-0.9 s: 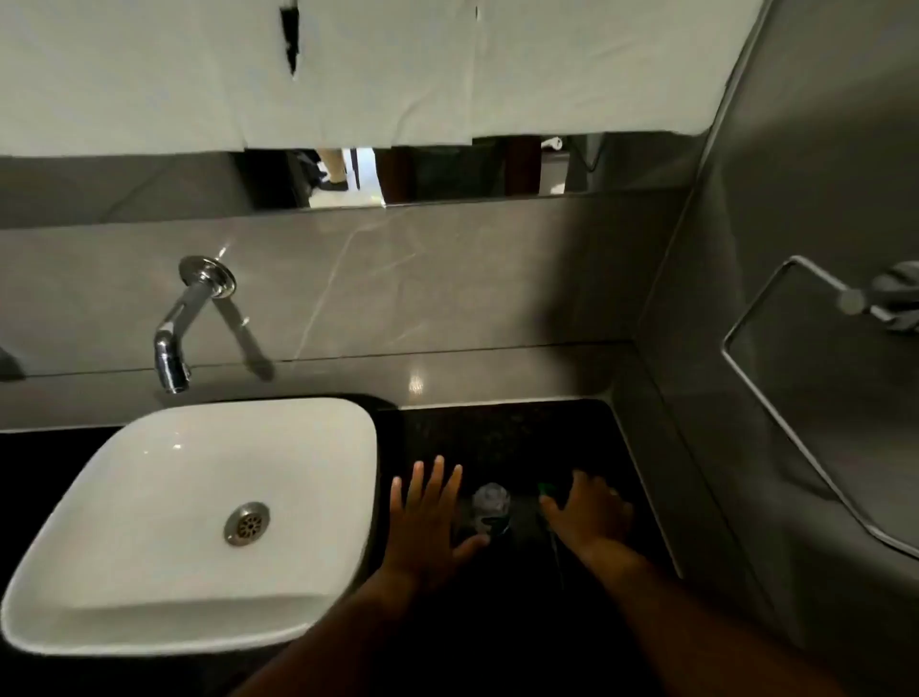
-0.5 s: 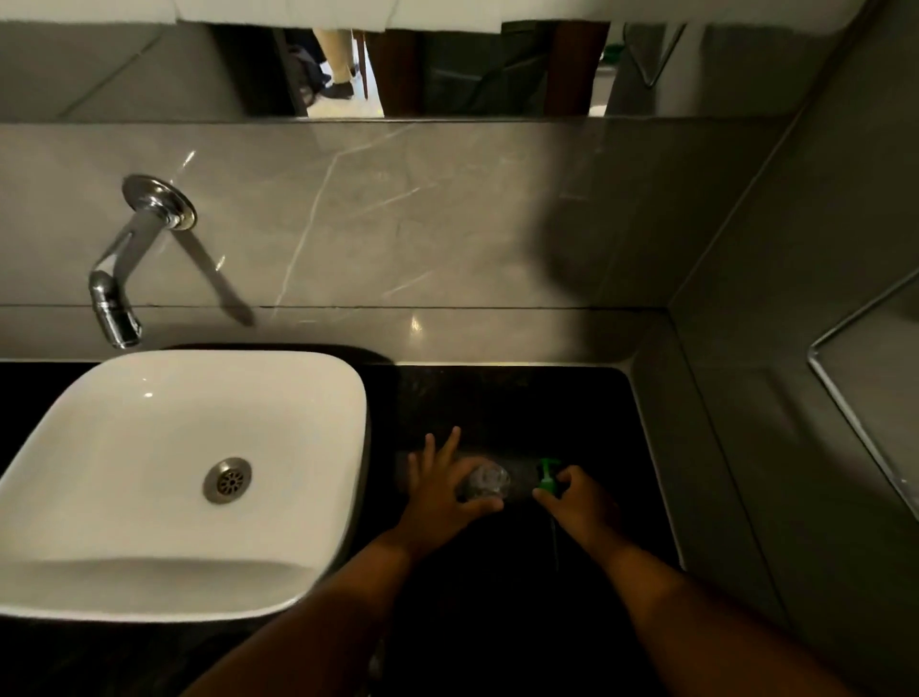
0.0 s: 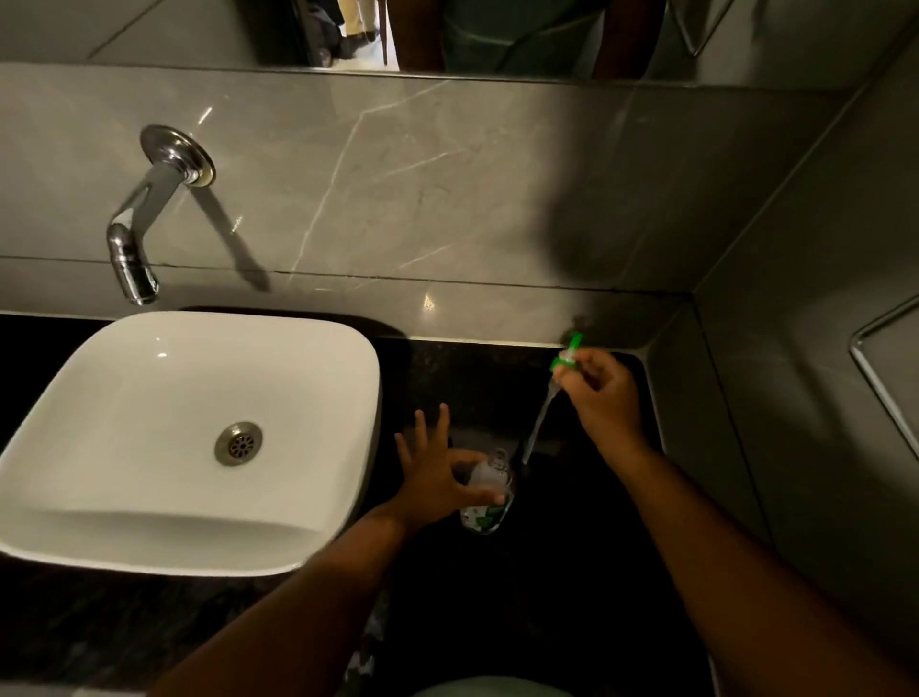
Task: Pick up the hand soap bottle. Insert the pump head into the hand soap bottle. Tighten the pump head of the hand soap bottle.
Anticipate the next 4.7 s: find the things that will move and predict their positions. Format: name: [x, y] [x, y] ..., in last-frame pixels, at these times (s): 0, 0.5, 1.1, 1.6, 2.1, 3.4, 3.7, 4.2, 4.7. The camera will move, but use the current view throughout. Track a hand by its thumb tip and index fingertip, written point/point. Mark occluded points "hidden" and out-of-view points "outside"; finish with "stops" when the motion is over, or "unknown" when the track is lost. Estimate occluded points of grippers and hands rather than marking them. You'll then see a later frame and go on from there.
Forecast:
green pump head with tube: [566, 359] [533, 395] [513, 435] [504, 447] [493, 447] [483, 444] [489, 446] [502, 443] [501, 450]
right hand: [556, 370]/[561, 362] [524, 405]/[528, 390] [498, 455]/[510, 432] [488, 465]/[506, 453] [488, 465]/[512, 418] [473, 466]/[508, 408] [478, 467]/[503, 416] [487, 457]/[483, 440] [488, 478]/[480, 446]

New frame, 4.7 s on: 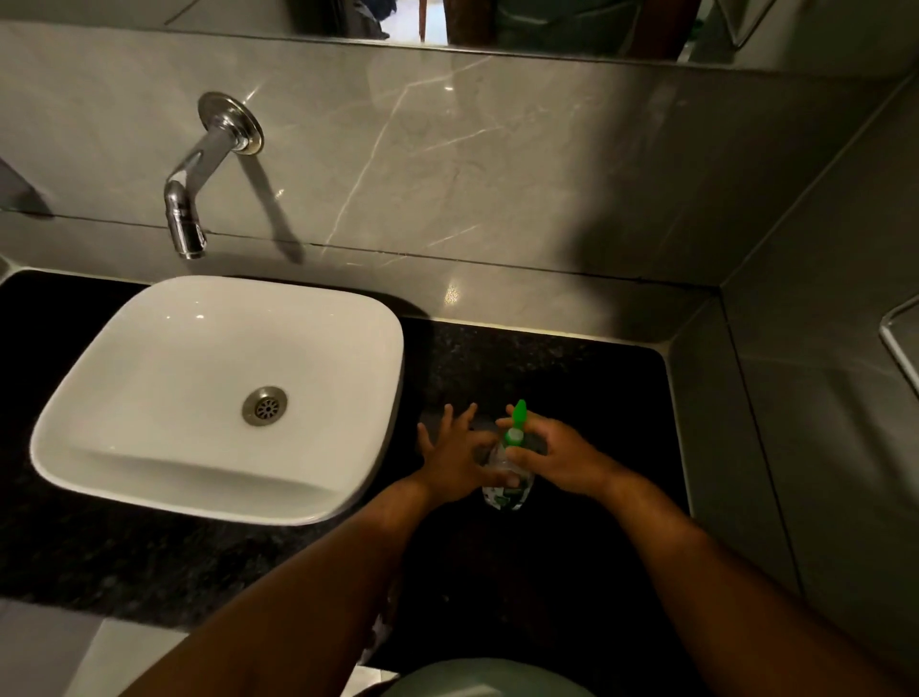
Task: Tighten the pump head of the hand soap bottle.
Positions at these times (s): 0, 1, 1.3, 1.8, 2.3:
clear hand soap bottle: [507, 479] [508, 457] [508, 453] stops
right hand: [503, 452]/[497, 422] [497, 457]/[510, 427] [527, 448]/[519, 392] [507, 438]/[520, 430] [510, 431]/[519, 430]

